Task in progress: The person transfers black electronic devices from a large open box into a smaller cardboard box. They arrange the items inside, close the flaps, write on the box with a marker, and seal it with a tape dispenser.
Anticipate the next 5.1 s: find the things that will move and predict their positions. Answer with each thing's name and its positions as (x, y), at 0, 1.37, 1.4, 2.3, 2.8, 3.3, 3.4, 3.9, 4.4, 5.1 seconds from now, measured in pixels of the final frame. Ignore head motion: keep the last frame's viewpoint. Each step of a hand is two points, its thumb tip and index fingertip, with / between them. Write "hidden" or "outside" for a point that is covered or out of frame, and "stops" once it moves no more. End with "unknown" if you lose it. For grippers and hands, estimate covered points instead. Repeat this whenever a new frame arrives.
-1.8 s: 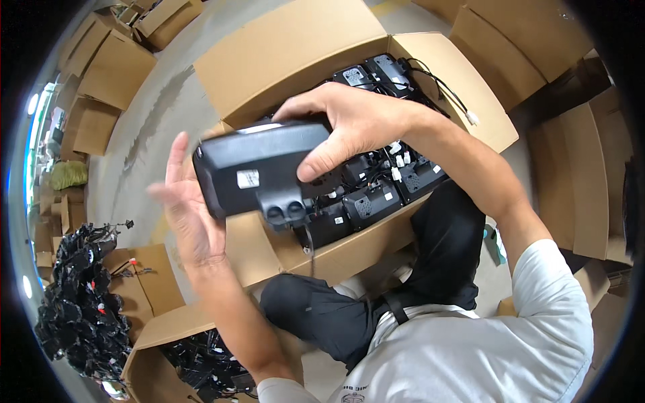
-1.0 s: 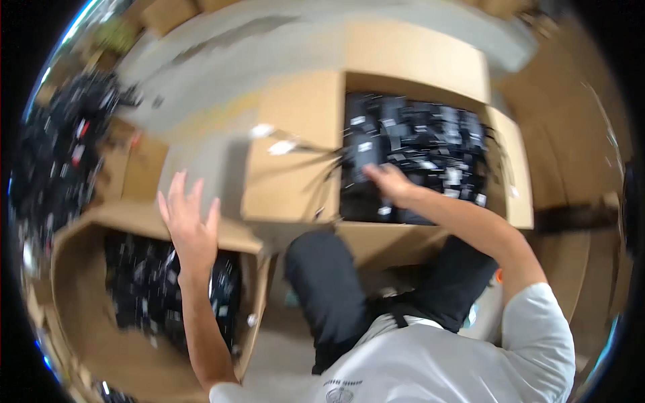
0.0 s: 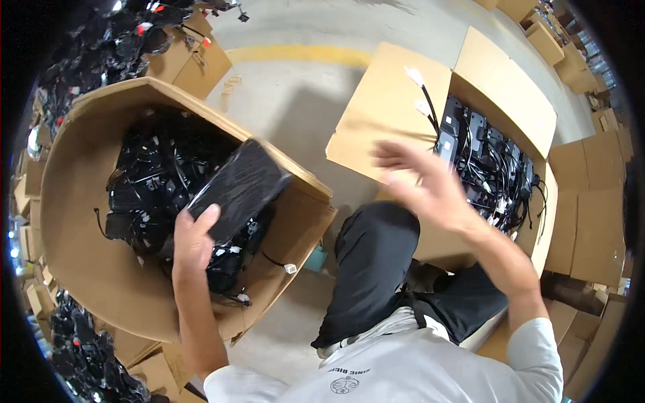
black electronic device: (238, 189) (424, 264) (428, 261) (527, 179) (461, 165) (467, 175) stops
black electronic device: hidden hidden hidden hidden hidden (241, 202) (246, 201) (254, 205) (382, 178) (362, 197)
black electronic device: hidden hidden hidden hidden hidden hidden hidden hidden (236, 213) (238, 226)
left hand: (222, 206)/(223, 188) (401, 287)/(418, 279) (408, 278)/(424, 271) (487, 102)/(488, 111) (249, 157)/(256, 145) (245, 210)/(230, 208) (250, 206)/(229, 200) (243, 221)/(247, 200) (234, 195)/(225, 197) (211, 246)/(208, 229)
right hand: (388, 174)/(387, 147) (463, 205)/(415, 215) (464, 213)/(423, 210) (533, 185)/(518, 167) (466, 165)/(462, 170) (477, 180)/(481, 174) (485, 185)/(487, 176) (411, 180)/(406, 159) (399, 182)/(390, 166) (361, 216)/(370, 176)

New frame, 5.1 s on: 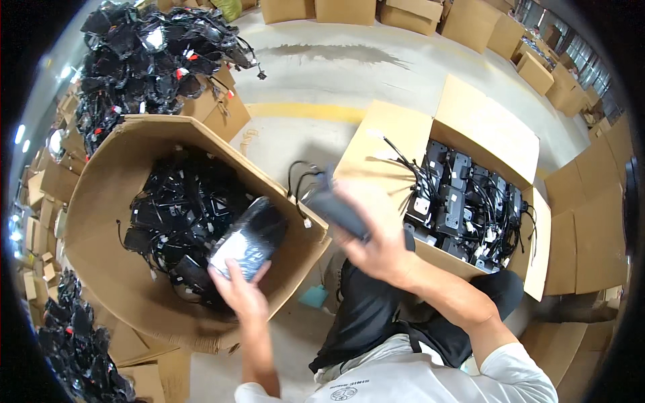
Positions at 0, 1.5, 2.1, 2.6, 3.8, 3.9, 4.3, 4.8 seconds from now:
black electronic device: (249, 240) (490, 212) (474, 219) hidden (478, 221) stops
black electronic device: hidden hidden (200, 276) (196, 249) (315, 260) (307, 260) (377, 265) hidden
black electronic device: hidden hidden hidden hidden (225, 229) (251, 234) (336, 268) (384, 250)
left hand: (225, 256)/(224, 246) (457, 185)/(436, 161) (187, 257)/(176, 260) (207, 246)/(189, 235) (212, 247)/(197, 229) (239, 256)/(222, 232) (303, 288)/(301, 292) (335, 245)/(329, 221)
right hand: (339, 226)/(341, 194) (490, 212)/(484, 208) (480, 220)/(478, 226) (443, 199)/(441, 193) (323, 242)/(317, 241) (320, 237)/(312, 241) (380, 217)/(348, 239) (420, 247)/(404, 226)

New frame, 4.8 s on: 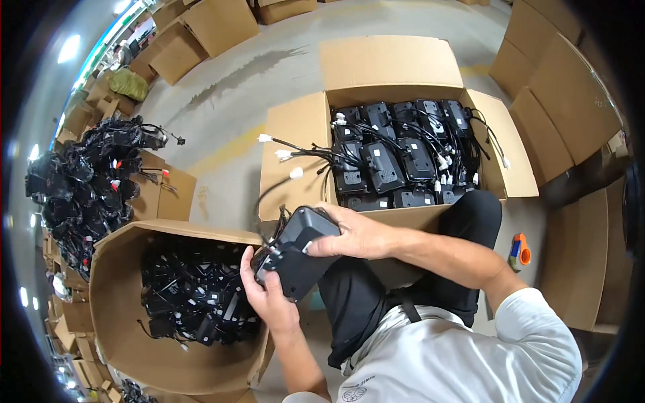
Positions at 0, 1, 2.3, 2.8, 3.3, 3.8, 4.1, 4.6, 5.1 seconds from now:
black electronic device: (297, 252) (433, 150) (452, 171) (448, 160) hidden hidden hidden (446, 161) (446, 161)
black electronic device: hidden hidden hidden hidden (239, 320) (229, 293) (254, 252) (233, 288) (288, 258)
black electronic device: hidden hidden hidden hidden hidden hidden (247, 322) (210, 305) hidden
left hand: (255, 268)/(251, 248) (346, 143)/(360, 138) (182, 247)/(191, 243) (250, 310)/(238, 301) (242, 322)/(234, 318) (225, 301)/(226, 298) (263, 327)/(257, 330) (202, 320)/(201, 308) (274, 285)/(228, 259)
right hand: (312, 238)/(305, 221) (440, 169)/(428, 145) (452, 152)/(452, 159) (452, 153)/(458, 153) (407, 172)/(405, 165) (234, 296)/(218, 275) (263, 257)/(265, 232) (250, 276)/(245, 252) (320, 212)/(304, 205)

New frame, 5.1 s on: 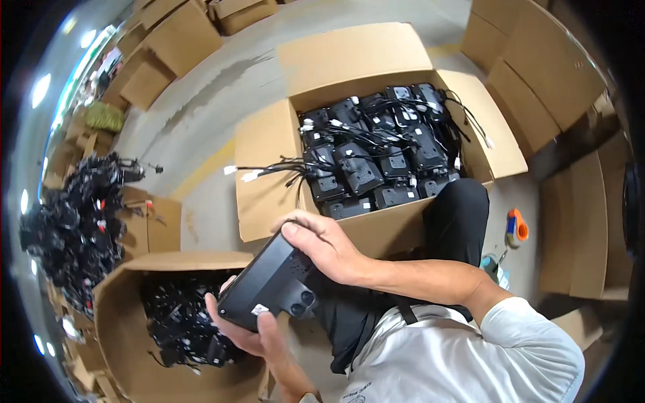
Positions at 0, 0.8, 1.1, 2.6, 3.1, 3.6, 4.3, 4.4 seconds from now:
black electronic device: (267, 282) (442, 120) (447, 144) hidden hidden hidden hidden hidden
black electronic device: hidden hidden hidden (182, 330) (180, 342) (235, 295) (248, 293) (225, 297)
left hand: (258, 310)/(211, 288) (358, 137)/(351, 125) (410, 158)/(415, 128) (208, 312)/(210, 321) (189, 353)/(188, 347) (228, 321)/(226, 320) (211, 322)/(208, 319) (224, 330)/(212, 323)
right hand: (292, 233)/(276, 226) (458, 131)/(454, 134) (451, 146)/(450, 159) (465, 141)/(464, 148) (367, 171)/(368, 162) (258, 283)/(259, 265) (259, 294)/(259, 272) (244, 315)/(244, 281)

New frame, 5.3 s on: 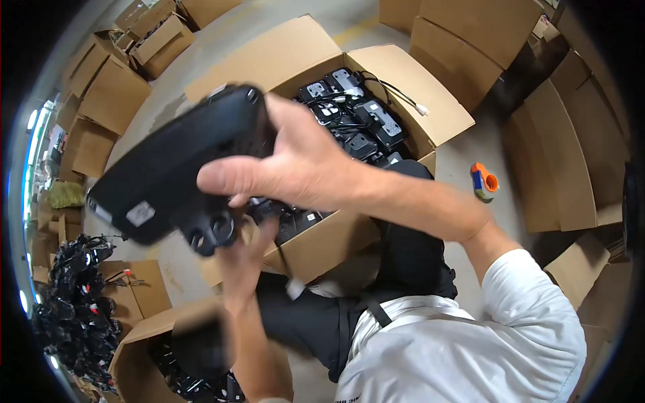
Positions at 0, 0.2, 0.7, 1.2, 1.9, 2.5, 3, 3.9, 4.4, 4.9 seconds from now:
black electronic device: (181, 166) (247, 138) (330, 194) (338, 184) (335, 186) (335, 186) (335, 186) (335, 186) hidden hidden
smaller cardboard box: (317, 156) (317, 156) (317, 156) (317, 156) (317, 156) (317, 156) (332, 150) (316, 158) (307, 148) (321, 152)
left hand: (269, 225)/(241, 197) (333, 170)/(323, 154) (256, 238)/(255, 249) (223, 190)/(213, 179) (257, 203)/(235, 176) (191, 231)/(187, 241) (292, 242)/(269, 196) (264, 258)/(270, 237) (227, 193)/(215, 192) (175, 142)/(185, 137)
right hand: (203, 198)/(205, 139) (270, 162)/(253, 94) (341, 189)/(362, 181) (353, 176)/(362, 164) (386, 172)/(396, 165) (399, 161)/(387, 150) (467, 100)/(466, 113) (428, 151)/(407, 147) (389, 136)/(399, 114) (393, 139)/(401, 126)

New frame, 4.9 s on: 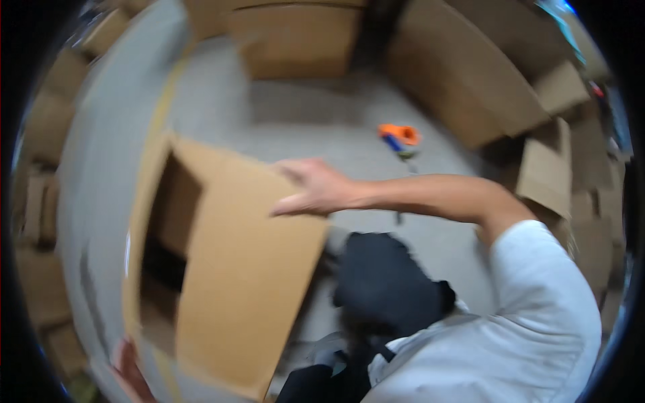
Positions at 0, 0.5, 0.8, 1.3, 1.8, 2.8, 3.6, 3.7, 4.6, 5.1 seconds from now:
smaller cardboard box: (222, 262) (209, 261) (222, 260) (214, 260) (205, 274) stops
black marker: (412, 168) (412, 168) (412, 173) (342, 220) (154, 334) (157, 342) (165, 344) (164, 341) (127, 311) (126, 314)
black marker cap: hidden hidden hidden hidden hidden (162, 338) (173, 353) (173, 353) (164, 329) hidden
left hand: (114, 351)/(115, 332) (199, 324)/(168, 314) (206, 315)/(173, 304) (187, 296)/(166, 284) (150, 320)/(160, 304) (160, 335)/(159, 334) (167, 347)/(174, 347) (166, 346)/(175, 348) (165, 330)/(165, 332) (162, 324)/(164, 328)
right hand: (280, 209)/(279, 176) (369, 194)/(370, 191) (417, 177)/(418, 176) (299, 132)/(293, 122) (170, 322)/(183, 319) (207, 340)/(168, 344) (202, 341)/(181, 350) (201, 341)/(179, 349) (136, 307)/(139, 300) (128, 306)/(130, 300)

